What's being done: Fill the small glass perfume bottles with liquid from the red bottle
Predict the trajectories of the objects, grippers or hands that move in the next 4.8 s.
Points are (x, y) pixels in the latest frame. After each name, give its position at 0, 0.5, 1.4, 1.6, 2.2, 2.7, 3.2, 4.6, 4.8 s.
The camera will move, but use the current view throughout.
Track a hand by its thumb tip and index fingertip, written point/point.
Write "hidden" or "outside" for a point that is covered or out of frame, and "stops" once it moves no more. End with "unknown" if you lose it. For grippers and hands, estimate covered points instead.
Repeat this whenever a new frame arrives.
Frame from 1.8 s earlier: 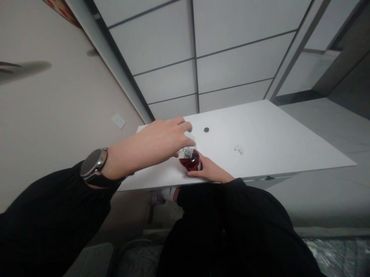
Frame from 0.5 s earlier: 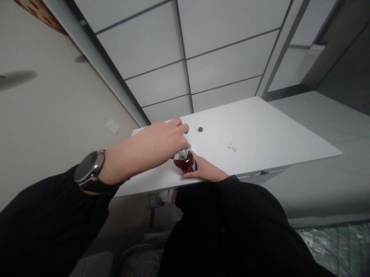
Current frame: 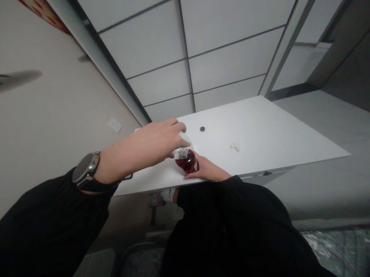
small clear glass perfume bottle: (180, 145) (167, 149) (160, 162) (155, 158) (161, 146) (169, 143) (173, 143) (180, 143) (180, 143)
left hand: (178, 151)/(188, 147) (170, 156)/(180, 143) (156, 163)/(152, 147) (159, 163)/(152, 147) (166, 158)/(162, 132) (171, 156)/(171, 126) (176, 155)/(177, 124) (182, 152)/(189, 126) (183, 152)/(188, 126)

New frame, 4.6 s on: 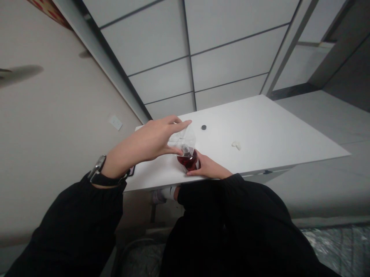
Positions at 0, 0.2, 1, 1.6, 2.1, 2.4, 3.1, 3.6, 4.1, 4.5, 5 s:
red bottle: (189, 160) (189, 160) (189, 160) (189, 160) (189, 161) (189, 161) (189, 160) (189, 159) (189, 160) (198, 162) (208, 156)
small clear glass perfume bottle: (183, 140) (183, 140) (184, 140) (184, 141) (185, 141) (185, 141) (185, 141) (165, 146) (162, 158) (166, 154) (166, 154)
left hand: (186, 149)/(192, 124) (186, 149)/(191, 124) (186, 149)/(192, 124) (187, 149)/(194, 124) (189, 150)/(196, 124) (189, 150)/(196, 124) (190, 150)/(194, 124) (168, 156)/(164, 134) (165, 164)/(160, 154) (166, 161)/(158, 144) (191, 154)/(191, 140)
right hand: (185, 177)/(182, 148) (185, 177)/(183, 148) (186, 176)/(183, 149) (185, 176)/(183, 150) (185, 176)/(183, 150) (185, 176)/(183, 150) (186, 176)/(182, 149) (186, 177)/(183, 149) (187, 178)/(184, 152) (196, 179)/(190, 154) (205, 173)/(200, 149)

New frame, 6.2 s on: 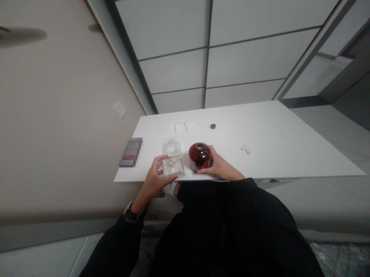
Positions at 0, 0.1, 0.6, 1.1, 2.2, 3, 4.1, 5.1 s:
red bottle: (201, 157) (200, 157) (197, 156) (194, 155) stops
small clear glass perfume bottle: (172, 165) (173, 165) (171, 149) (173, 146) (176, 144) (176, 141) stops
left hand: (178, 176)/(168, 157) (178, 177)/(170, 157) (177, 158)/(172, 136) (180, 156)/(179, 130) (179, 154)/(185, 128) (178, 151)/(185, 126) (177, 148)/(186, 124) (176, 147)/(186, 123)
right hand: (196, 173)/(199, 148) (196, 173)/(199, 150) (193, 172)/(196, 152) (189, 170)/(194, 153) stops

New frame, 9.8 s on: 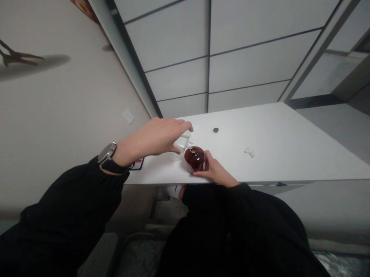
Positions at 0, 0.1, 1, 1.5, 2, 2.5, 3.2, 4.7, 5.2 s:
small clear glass perfume bottle: (183, 142) (183, 142) (186, 141) (187, 142) (190, 145) (191, 147) hidden (193, 150) (189, 130)
left hand: (179, 150)/(190, 133) (179, 150)/(189, 133) (181, 150)/(191, 134) (180, 151)/(193, 136) (180, 147)/(194, 139) (186, 144)/(194, 142) (195, 142)/(196, 145) (188, 145)/(194, 143) (201, 144)/(201, 148)

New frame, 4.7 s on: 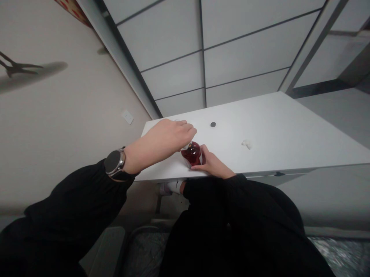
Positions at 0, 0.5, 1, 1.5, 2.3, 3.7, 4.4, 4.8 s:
red bottle: (193, 155) (195, 158) (196, 158) (192, 155) (193, 155) (214, 138) (209, 141) (196, 153)
small clear glass perfume bottle: (187, 145) (181, 125) (181, 126) (174, 146) (165, 170) (167, 174) (165, 175) (159, 161)
left hand: (182, 140)/(188, 138) (193, 138)/(194, 142) (195, 139)/(196, 143) (187, 138)/(190, 140) (166, 173)/(157, 159) (168, 181)/(164, 165) (164, 180)/(164, 167) (153, 169)/(153, 151)
right hand: (190, 168)/(196, 153) (190, 169)/(195, 152) (190, 168)/(194, 150) (190, 169)/(197, 154) (190, 170)/(194, 150) (204, 149)/(216, 132) (199, 152)/(211, 136) (190, 167)/(194, 146)

